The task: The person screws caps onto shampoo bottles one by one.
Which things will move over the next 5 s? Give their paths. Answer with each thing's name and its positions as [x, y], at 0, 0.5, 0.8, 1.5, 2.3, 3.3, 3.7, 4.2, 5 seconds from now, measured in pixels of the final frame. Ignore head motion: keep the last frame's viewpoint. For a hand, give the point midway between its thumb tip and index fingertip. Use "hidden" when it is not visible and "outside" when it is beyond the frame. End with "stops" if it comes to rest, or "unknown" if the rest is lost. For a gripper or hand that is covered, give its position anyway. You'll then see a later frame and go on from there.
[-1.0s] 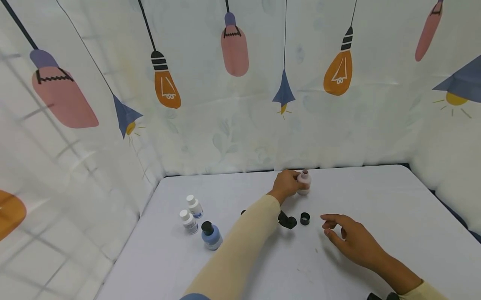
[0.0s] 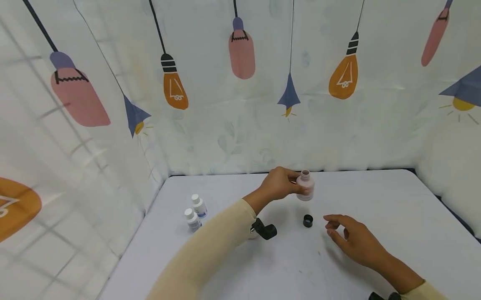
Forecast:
pale pink shampoo bottle: [305, 187] [295, 192] [290, 203] [278, 227] [274, 253] [272, 261] stops
left hand: [301, 185] [289, 190] [284, 202] [272, 227] [268, 254] [266, 263] stops
right hand: [321, 228] [320, 225] [320, 224] [313, 221] [308, 221] [304, 223] [302, 223] [302, 225] [298, 234]

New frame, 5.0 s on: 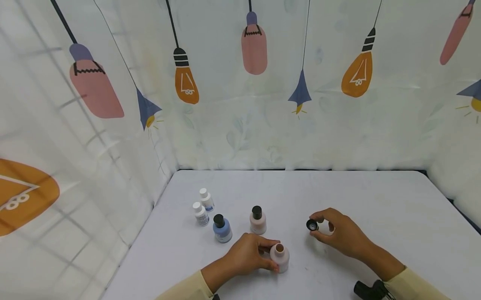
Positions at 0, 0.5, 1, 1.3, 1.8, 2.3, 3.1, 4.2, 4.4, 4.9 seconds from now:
black bottle cap: [312, 225] [305, 230] [300, 236] [295, 240] [291, 244] [292, 244] [284, 245] [279, 248] stops
right hand: [306, 231] [300, 238] [294, 241] [288, 246] [284, 249] [283, 250] [275, 249] [272, 255] stops

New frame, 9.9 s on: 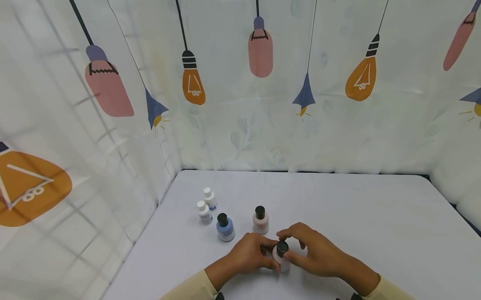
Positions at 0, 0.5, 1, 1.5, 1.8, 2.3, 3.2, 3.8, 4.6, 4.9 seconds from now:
pale pink shampoo bottle: [282, 259] [282, 259] [282, 259] [282, 259] [281, 259] [281, 259] [282, 259] [282, 259] [293, 245] [299, 236]
black bottle cap: [283, 247] [282, 247] [282, 247] [282, 248] [282, 248] [282, 248] [282, 248] [282, 249] [293, 233] [299, 224]
left hand: [274, 261] [274, 261] [274, 261] [273, 261] [273, 261] [273, 261] [273, 260] [273, 261] [288, 244] [293, 235]
right hand: [274, 250] [274, 250] [274, 250] [275, 251] [275, 252] [275, 251] [275, 251] [275, 253] [298, 233] [303, 231]

